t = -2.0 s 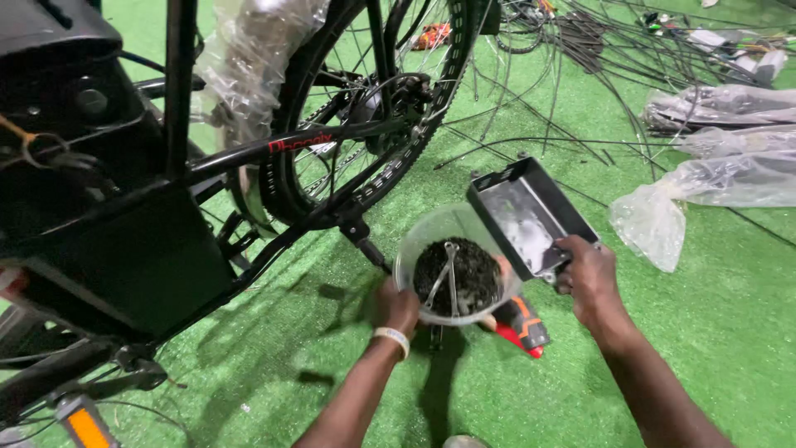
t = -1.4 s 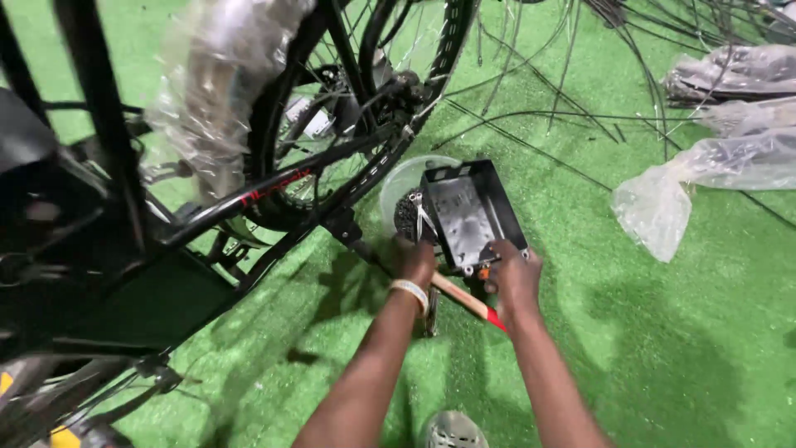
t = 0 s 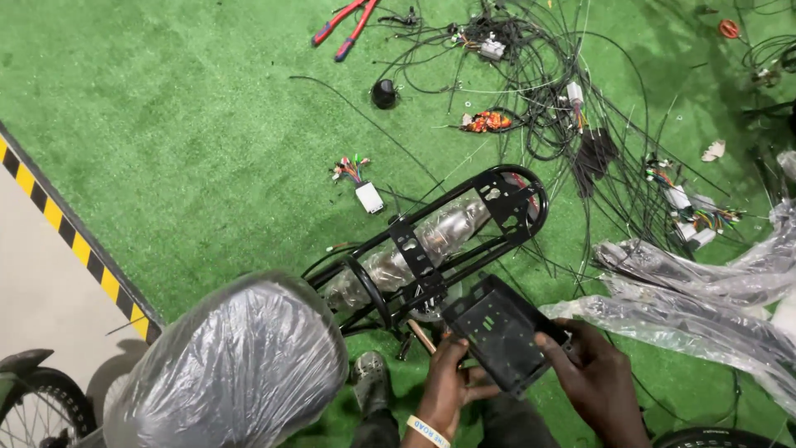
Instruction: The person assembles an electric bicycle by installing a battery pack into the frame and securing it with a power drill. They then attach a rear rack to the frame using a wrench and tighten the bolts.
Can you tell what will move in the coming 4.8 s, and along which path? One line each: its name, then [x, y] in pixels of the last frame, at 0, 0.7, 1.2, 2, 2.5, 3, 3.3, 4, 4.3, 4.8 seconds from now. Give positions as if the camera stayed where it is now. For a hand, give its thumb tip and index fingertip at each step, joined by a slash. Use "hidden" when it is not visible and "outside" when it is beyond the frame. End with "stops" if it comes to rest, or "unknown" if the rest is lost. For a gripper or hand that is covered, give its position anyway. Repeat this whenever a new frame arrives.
black plastic controller box: [504, 333] [478, 254] [488, 268] [537, 306] [556, 310] [510, 286] [509, 286] [486, 279] [489, 281] [493, 279]
left hand: [466, 340]/[473, 332] [461, 285]/[448, 277] [463, 294]/[454, 288] [505, 314]/[503, 308] [522, 321]/[514, 308] [480, 277]/[477, 288] [491, 214]/[481, 205] [486, 224]/[478, 216] [486, 238]/[480, 231] [481, 202]/[476, 205]
right hand: [541, 341]/[551, 330] [488, 191]/[485, 186] [468, 192]/[472, 189] [510, 205]/[514, 211] [570, 280]/[553, 249] [521, 274]/[525, 278] [518, 276]/[520, 277] [494, 271]/[493, 275] [499, 274]/[501, 274] [504, 265]/[494, 271]

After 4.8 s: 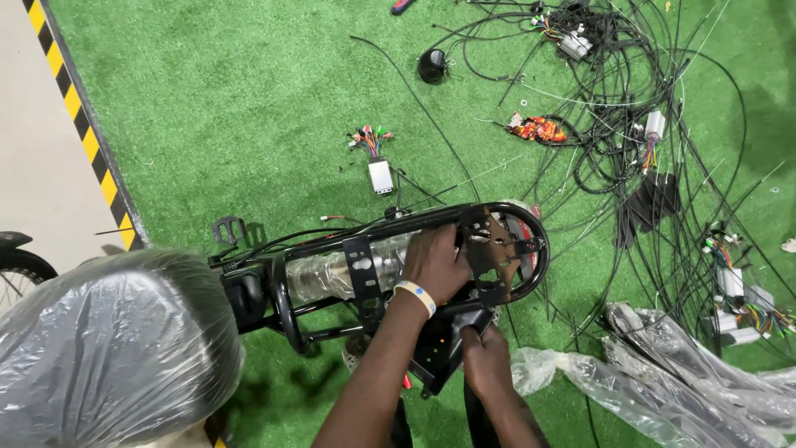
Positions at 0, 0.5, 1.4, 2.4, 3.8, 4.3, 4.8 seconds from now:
black plastic controller box: [450, 339] [446, 323] [463, 325] [448, 274] [424, 275] [421, 273] [421, 268]
black cable with white connector: hidden [458, 251] [421, 265] hidden [443, 287] [443, 287] [425, 282]
left hand: [464, 249]/[456, 249] [440, 262]/[445, 248] [398, 288]/[401, 268] [413, 299]/[409, 266] [388, 268]/[386, 266] [387, 267]/[384, 262] [389, 269]/[384, 272]
right hand: [467, 328]/[456, 329] [460, 326]/[452, 329] [440, 363]/[448, 364] [445, 284]/[450, 279] [426, 333]/[428, 323] [405, 332]/[403, 336] [422, 310]/[426, 299]

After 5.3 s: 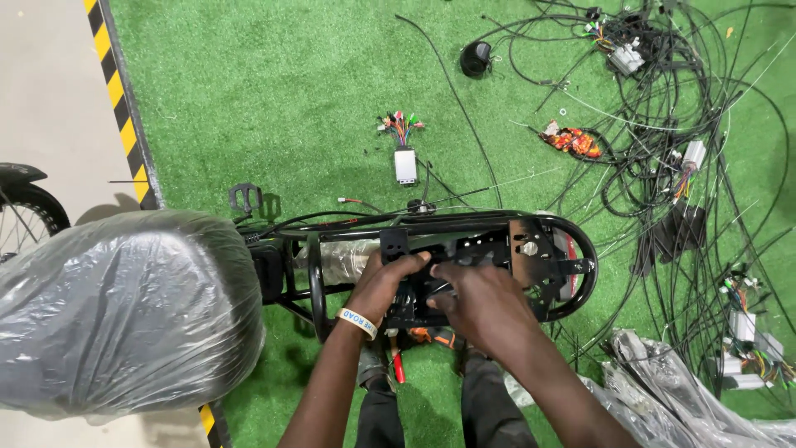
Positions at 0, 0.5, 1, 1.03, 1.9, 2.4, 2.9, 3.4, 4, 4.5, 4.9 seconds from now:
black cable with white connector: [443, 286] [463, 278] [421, 272] [432, 258] stops
left hand: [436, 255]/[414, 251] [426, 256]/[416, 250] [421, 251]/[413, 242] [420, 251]/[414, 240] [415, 250]/[417, 246] [426, 270]/[424, 273] [422, 253]/[420, 271] [408, 242]/[418, 259] [412, 237]/[418, 252] [421, 231]/[422, 244] [405, 241]/[412, 242]
right hand: [442, 297]/[431, 277] [492, 286]/[510, 288] [484, 272]/[496, 265] [478, 290]/[490, 288] [489, 321]/[489, 320] [481, 330]/[486, 319] [422, 328]/[425, 299] [415, 327]/[418, 324] [414, 310]/[414, 298] [442, 316]/[440, 303] [498, 327]/[516, 341]

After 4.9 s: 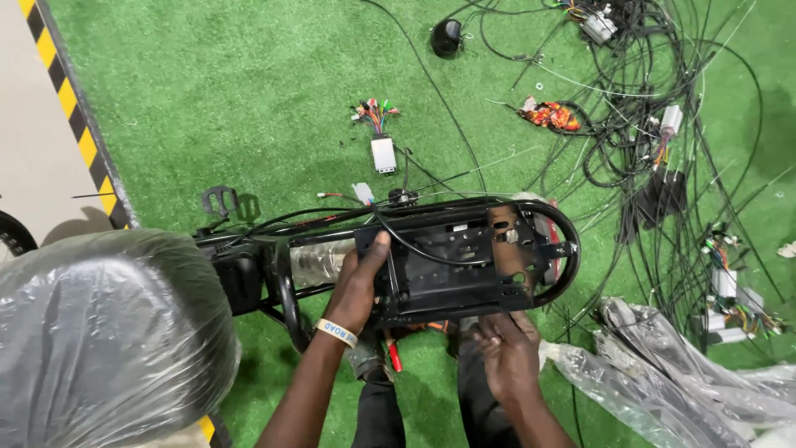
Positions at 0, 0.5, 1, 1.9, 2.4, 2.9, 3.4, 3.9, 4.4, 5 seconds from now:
left hand: [383, 237]/[392, 236] [387, 235]/[384, 229] [390, 236]/[384, 229] [379, 230]/[362, 267] [378, 233]/[362, 272] [380, 232]/[364, 266] [382, 229]/[368, 268] [383, 232]/[387, 265] [386, 234]/[382, 233] [383, 233]/[392, 264]
right hand: [487, 314]/[506, 326] [483, 305]/[490, 305] [486, 301]/[496, 323] [540, 285]/[538, 276] [541, 287]/[535, 308] [545, 299]/[535, 294] [544, 293]/[537, 290] [543, 300]/[542, 285] [551, 282]/[541, 282] [546, 286]/[552, 315]

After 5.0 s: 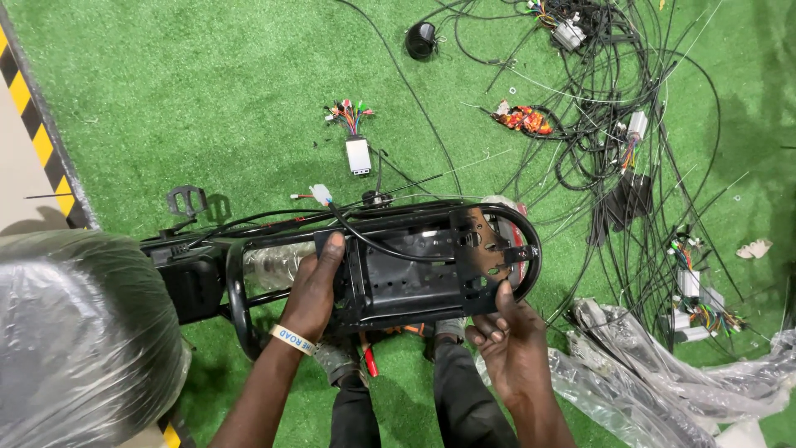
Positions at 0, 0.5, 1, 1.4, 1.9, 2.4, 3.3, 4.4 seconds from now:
left hand: [337, 235]/[349, 267] [336, 237]/[320, 275] [331, 237]/[317, 287] [323, 241]/[319, 289] [305, 242]/[319, 233] [298, 240]/[314, 234] [303, 241]/[317, 239] [464, 212]/[450, 217]
right hand: [503, 289]/[509, 318] [531, 297]/[513, 312] [496, 282]/[480, 306] [503, 274]/[467, 288] [503, 271]/[459, 282] [500, 272]/[461, 275] [505, 277]/[465, 276] [494, 277]/[473, 283]

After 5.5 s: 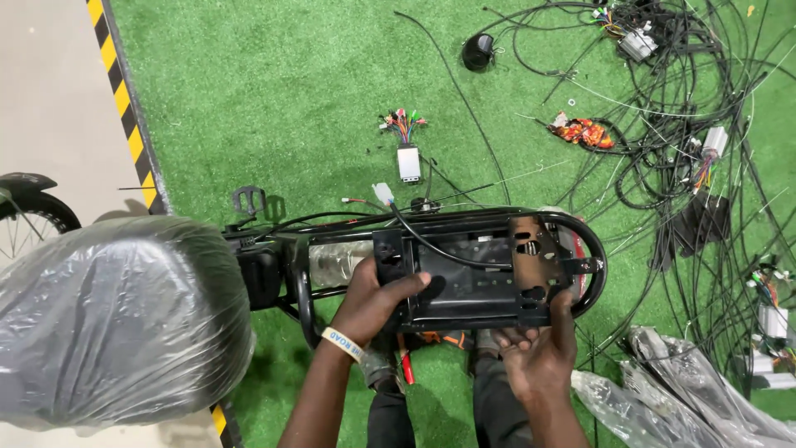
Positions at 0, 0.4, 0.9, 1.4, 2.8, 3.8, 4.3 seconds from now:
left hand: [427, 279]/[412, 273] [409, 278]/[401, 291] [409, 277]/[403, 289] [414, 273]/[395, 288] [416, 259]/[364, 242] [536, 213]/[512, 215] [540, 215]/[522, 217]
right hand: [564, 297]/[538, 282] [563, 295]/[530, 279] [562, 293]/[524, 288] [564, 291]/[525, 285] [557, 303]/[538, 299] [546, 299]/[536, 293] [556, 289]/[527, 290]

